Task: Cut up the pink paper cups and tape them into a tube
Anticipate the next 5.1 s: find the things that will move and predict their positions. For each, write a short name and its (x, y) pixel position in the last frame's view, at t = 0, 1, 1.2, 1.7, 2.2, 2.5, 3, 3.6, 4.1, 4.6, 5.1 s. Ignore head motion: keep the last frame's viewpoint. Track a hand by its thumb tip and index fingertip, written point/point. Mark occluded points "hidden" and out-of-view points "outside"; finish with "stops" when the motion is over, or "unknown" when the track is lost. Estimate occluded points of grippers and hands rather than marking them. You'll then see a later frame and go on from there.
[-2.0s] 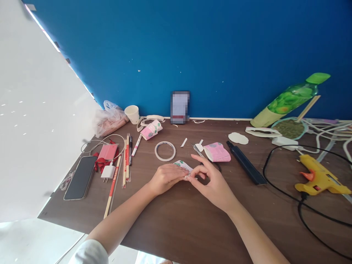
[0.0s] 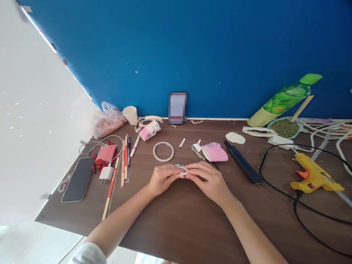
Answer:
pale pink paper cup piece with green leaves: (183, 170) (184, 167) (184, 167) (182, 168) (185, 160) (186, 158) stops
roll of white tape: (163, 152) (163, 152) (163, 152) (163, 152) (161, 149) (165, 155) (174, 164) (174, 164) (173, 162) stops
left hand: (182, 176)/(186, 173) (182, 177)/(182, 172) (180, 175)/(183, 170) (174, 167)/(177, 155) (165, 156)/(167, 155) (174, 166)/(172, 161) (181, 179)/(186, 166) (181, 179)/(186, 167) (180, 174)/(184, 166) (177, 173)/(182, 158) (177, 175)/(184, 161)
right hand: (189, 173)/(185, 174) (190, 176)/(184, 178) (191, 175)/(186, 175) (193, 169)/(191, 166) (195, 161)/(194, 157) (193, 165)/(190, 160) (188, 172)/(183, 171) (189, 172)/(186, 171) (190, 172)/(186, 173) (186, 174)/(180, 172) (187, 172)/(182, 174)

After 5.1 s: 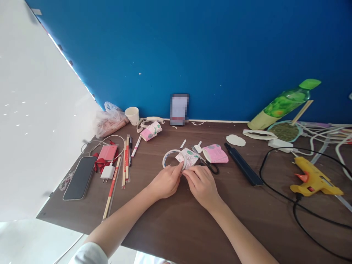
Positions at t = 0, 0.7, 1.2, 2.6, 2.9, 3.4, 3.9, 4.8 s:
pale pink paper cup piece with green leaves: (188, 157) (187, 158) (182, 162) (182, 168) (182, 168) (180, 166) (180, 166) (181, 170)
roll of white tape: (174, 161) (159, 150) (155, 150) stops
left hand: (178, 175)/(185, 162) (162, 158)/(166, 149) (177, 168)/(176, 153) (179, 174)/(183, 173) stops
right hand: (188, 173)/(183, 175) (188, 169)/(193, 154) (189, 171)/(187, 158) (184, 176)/(181, 178) (185, 175)/(182, 177) (185, 174)/(180, 173) (184, 173)/(182, 173) (187, 173)/(184, 174)

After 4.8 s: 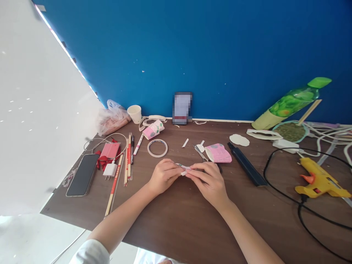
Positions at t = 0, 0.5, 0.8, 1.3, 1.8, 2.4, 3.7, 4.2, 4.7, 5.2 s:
pale pink paper cup piece with green leaves: (184, 169) (184, 171) (188, 173) (184, 172) (187, 175) (187, 175) (187, 174) (187, 174) (186, 174) (185, 177)
left hand: (182, 172)/(186, 171) (183, 175)/(187, 175) (184, 174)/(186, 176) (185, 177)/(187, 178) (187, 179)/(189, 179) (189, 181)/(190, 177) (185, 176)/(188, 170) (185, 176)/(188, 170) (184, 175)/(187, 170) (184, 174)/(185, 173)
right hand: (190, 172)/(187, 172) (190, 174)/(188, 173) (189, 177)/(191, 172) (190, 177)/(186, 179) (189, 178)/(189, 178) (195, 175)/(193, 178) (191, 174)/(190, 178) (192, 174)/(190, 177) (192, 173)/(189, 175) (191, 173)/(187, 174)

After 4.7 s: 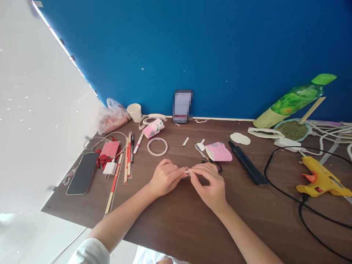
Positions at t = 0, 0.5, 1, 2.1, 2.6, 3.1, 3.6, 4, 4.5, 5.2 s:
pale pink paper cup piece with green leaves: (186, 173) (185, 175) (185, 177) (186, 173) (185, 173) (186, 173) (185, 173) (183, 171) (178, 165) (188, 166)
left hand: (184, 173)/(187, 169) (184, 173)/(186, 171) (186, 176)/(184, 176) (185, 174)/(183, 172) (184, 173)/(182, 172) (185, 174)/(182, 173) (184, 173)/(183, 171) (183, 171)/(183, 169) (176, 156)/(176, 160) (182, 169)/(184, 164)
right hand: (192, 171)/(189, 174) (191, 172)/(187, 173) (191, 173)/(189, 178) (192, 174)/(188, 175) (191, 173)/(188, 174) (191, 173)/(189, 176) (192, 170)/(190, 173) (196, 166)/(194, 168) (200, 164)/(195, 160) (195, 168)/(193, 162)

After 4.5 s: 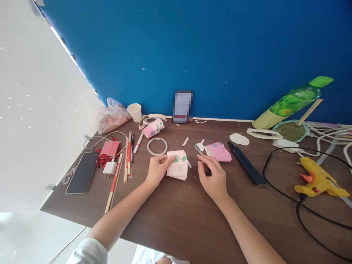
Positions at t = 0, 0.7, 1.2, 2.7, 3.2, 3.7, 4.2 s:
pale pink paper cup piece with green leaves: (178, 165) (187, 166) (186, 171) (185, 171) (180, 165) (178, 166) (182, 169)
left hand: (176, 156)/(176, 160) (182, 169)/(184, 164) (182, 172)/(188, 168) (183, 171)/(186, 168) (176, 160)/(177, 155) (174, 155)/(167, 158) (176, 155)/(173, 165)
right hand: (199, 164)/(195, 160) (194, 167)/(193, 161) (190, 174)/(184, 173) (195, 169)/(194, 170) (202, 161)/(200, 163) (195, 167)/(192, 162) (185, 187)/(186, 165)

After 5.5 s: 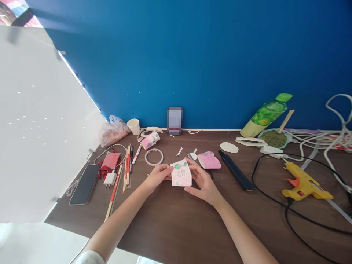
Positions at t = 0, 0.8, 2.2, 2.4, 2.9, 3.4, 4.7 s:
pale pink paper cup piece with green leaves: (181, 173) (181, 171) (190, 163) (189, 164) (188, 165) (187, 166) (184, 169)
rolled pink paper cup tube with green leaves: (150, 140) (150, 140) (169, 160) (169, 161) (171, 163) (171, 163) (171, 167)
left hand: (177, 166)/(173, 174) (166, 160)/(166, 167) (165, 165)/(163, 152) (166, 166)/(164, 153) (166, 168)/(167, 155) (167, 168)/(167, 155) (175, 179)/(173, 157)
right hand: (185, 187)/(185, 169) (186, 180)/(191, 165) (194, 171)/(198, 157) (194, 172)/(196, 159) (192, 173)/(194, 161) (190, 176)/(194, 159) (186, 178)/(188, 163)

